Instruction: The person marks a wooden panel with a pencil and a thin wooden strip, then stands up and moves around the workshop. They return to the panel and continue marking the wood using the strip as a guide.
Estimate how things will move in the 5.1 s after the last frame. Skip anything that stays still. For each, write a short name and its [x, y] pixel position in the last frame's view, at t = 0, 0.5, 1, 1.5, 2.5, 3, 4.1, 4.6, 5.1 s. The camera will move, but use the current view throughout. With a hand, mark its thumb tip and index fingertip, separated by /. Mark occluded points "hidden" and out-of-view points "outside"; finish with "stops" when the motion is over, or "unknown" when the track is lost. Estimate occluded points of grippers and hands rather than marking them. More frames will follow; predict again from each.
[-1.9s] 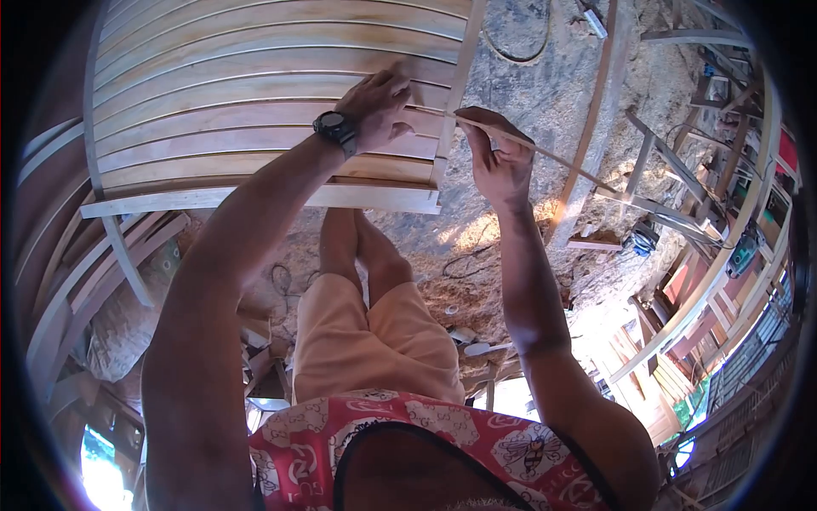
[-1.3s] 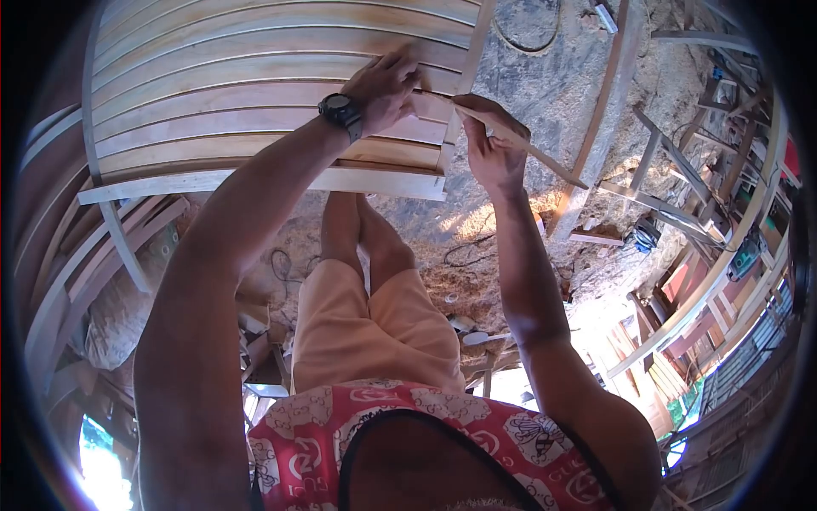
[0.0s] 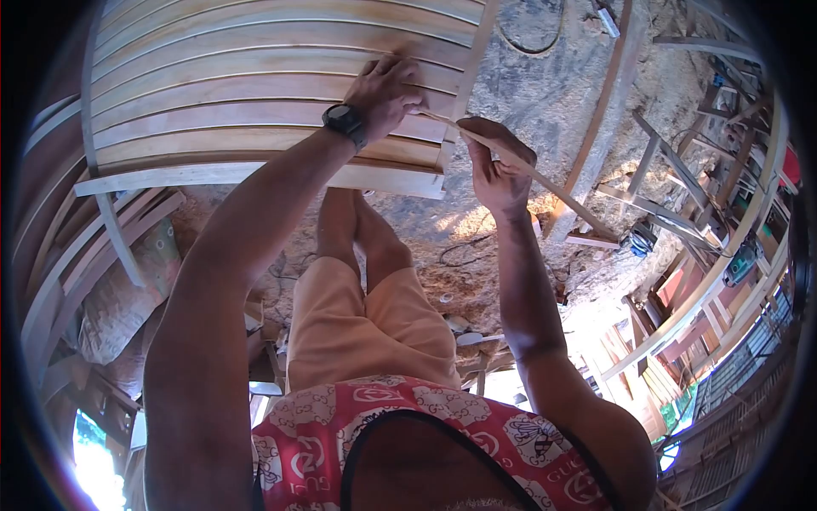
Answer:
thin wooden strip: [523, 166] [499, 171] [497, 172] [522, 196] [491, 200] [498, 198] [457, 248] [457, 247] [483, 312]
left hand: [411, 105]/[416, 100] [400, 131]/[416, 101] [403, 128]/[412, 104] [403, 130]/[407, 116] [400, 151]/[407, 116] [399, 151]/[404, 119] [397, 146]/[404, 129] [394, 138]/[405, 128] [231, 226]/[223, 212]
right hand: [469, 132]/[466, 124] [456, 139]/[453, 132] [452, 134]/[452, 127] [455, 159]/[455, 154] [448, 171]/[444, 162] [445, 170]/[444, 162] [430, 211]/[430, 200] [426, 215]/[428, 203] [442, 303]/[450, 297]

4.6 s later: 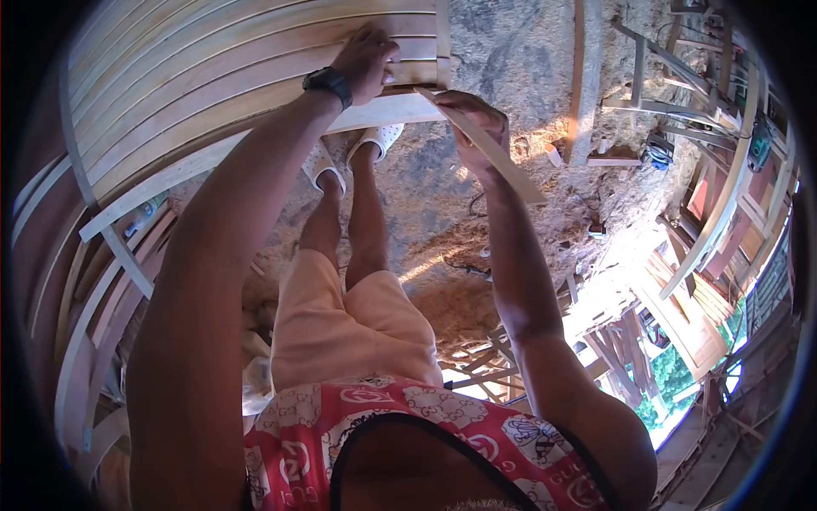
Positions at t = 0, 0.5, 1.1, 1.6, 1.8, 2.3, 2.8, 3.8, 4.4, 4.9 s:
thin wooden strip: [485, 143] [532, 223] [529, 270] [662, 315] [709, 308] [704, 307] [731, 291] hidden hidden hidden
left hand: [387, 69]/[395, 55] [243, 211]/[233, 201] [245, 252]/[235, 245] [225, 270]/[217, 266] [255, 296]/[253, 292] [398, 295]/[383, 285] [413, 265]/[398, 260] [462, 143]/[442, 147] [553, 98]/[542, 101] [578, 27]/[568, 37]
right hand: [443, 119]/[441, 105] [487, 224]/[493, 216] [508, 316]/[508, 308] [631, 340]/[630, 319] [673, 338]/[669, 316] [677, 333]/[677, 319] [714, 306]/[718, 294] unknown

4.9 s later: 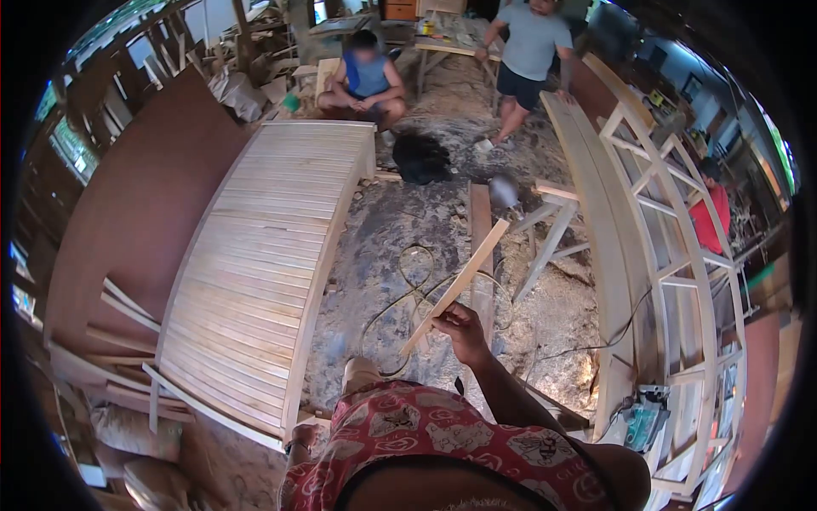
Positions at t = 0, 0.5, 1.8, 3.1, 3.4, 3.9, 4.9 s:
thin wooden strip: [460, 284] [467, 253] [474, 190] [404, 118] [420, 153] [439, 153] hidden
left hand: [319, 425]/[318, 430] [314, 373]/[316, 378] [335, 214]/[328, 221] [343, 147]/[342, 153] [340, 163]/[337, 166] [394, 12]/[397, 9] unknown
right hand: [434, 321]/[433, 315] [445, 279]/[444, 276] [465, 198]/[475, 207] [404, 123]/[409, 127] [417, 156]/[425, 164] [432, 160]/[440, 167] unknown

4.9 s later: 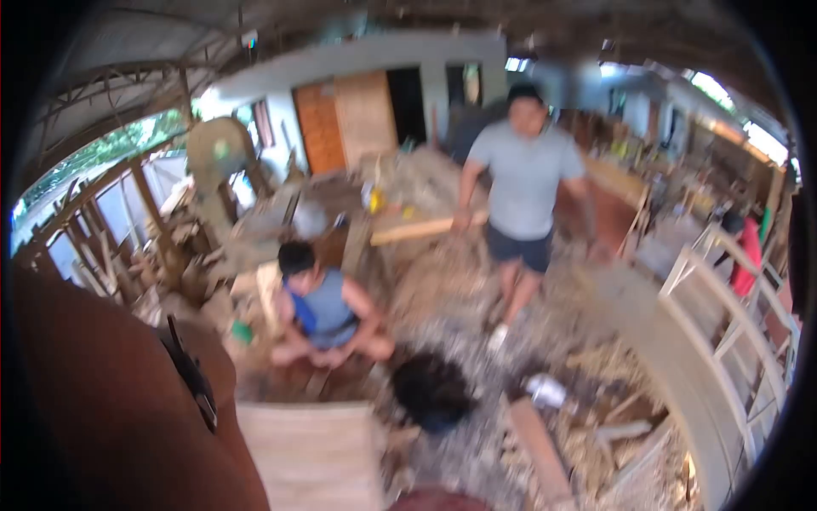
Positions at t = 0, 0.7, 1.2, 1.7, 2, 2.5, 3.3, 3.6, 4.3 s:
thin wooden strip: hidden [509, 477] [493, 473] [456, 410] [470, 421] [497, 441] [572, 423] [549, 434] [521, 450]

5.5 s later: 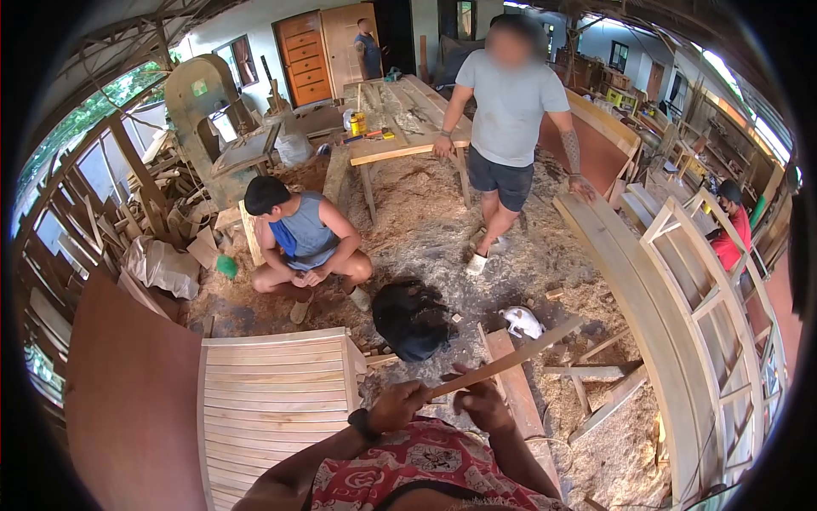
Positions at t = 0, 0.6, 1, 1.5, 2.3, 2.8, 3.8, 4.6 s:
thin wooden strip: [504, 363] [502, 363] [501, 373] [484, 347] [421, 327] [371, 315] [346, 322] [338, 321]
left hand: [428, 393]/[427, 398] [434, 391]/[433, 405] [427, 393]/[426, 405] [418, 404]/[418, 390] [350, 367]/[346, 369] [326, 359]/[318, 347] stops
right hand: [462, 401]/[455, 369] [467, 379]/[464, 380] [500, 367]/[496, 370] [512, 367]/[504, 350] [388, 344]/[389, 342] [342, 331]/[342, 331] [331, 337]/[329, 336] [325, 339]/[322, 337]

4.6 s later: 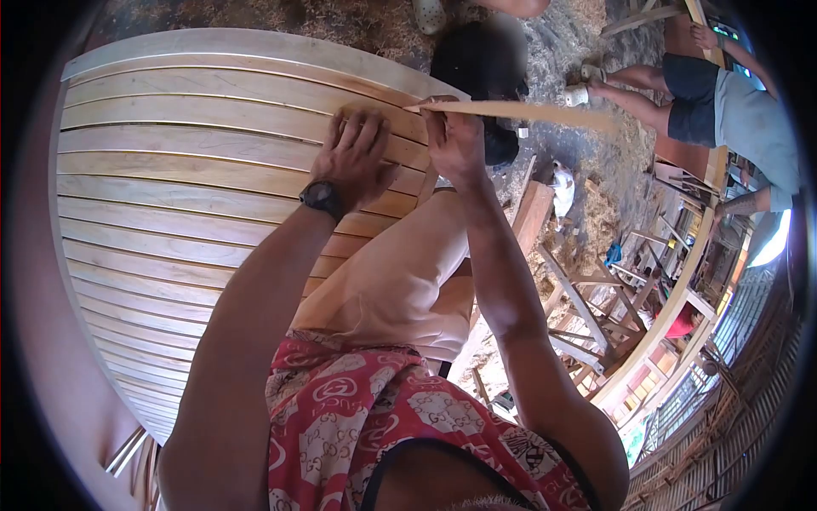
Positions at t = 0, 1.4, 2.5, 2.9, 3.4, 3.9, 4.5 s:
thin wooden strip: [513, 110] [496, 133] [480, 125] [477, 125] [477, 114] [471, 119] [470, 120]
right hand: [427, 112]/[428, 104] [409, 107]/[411, 103] stops

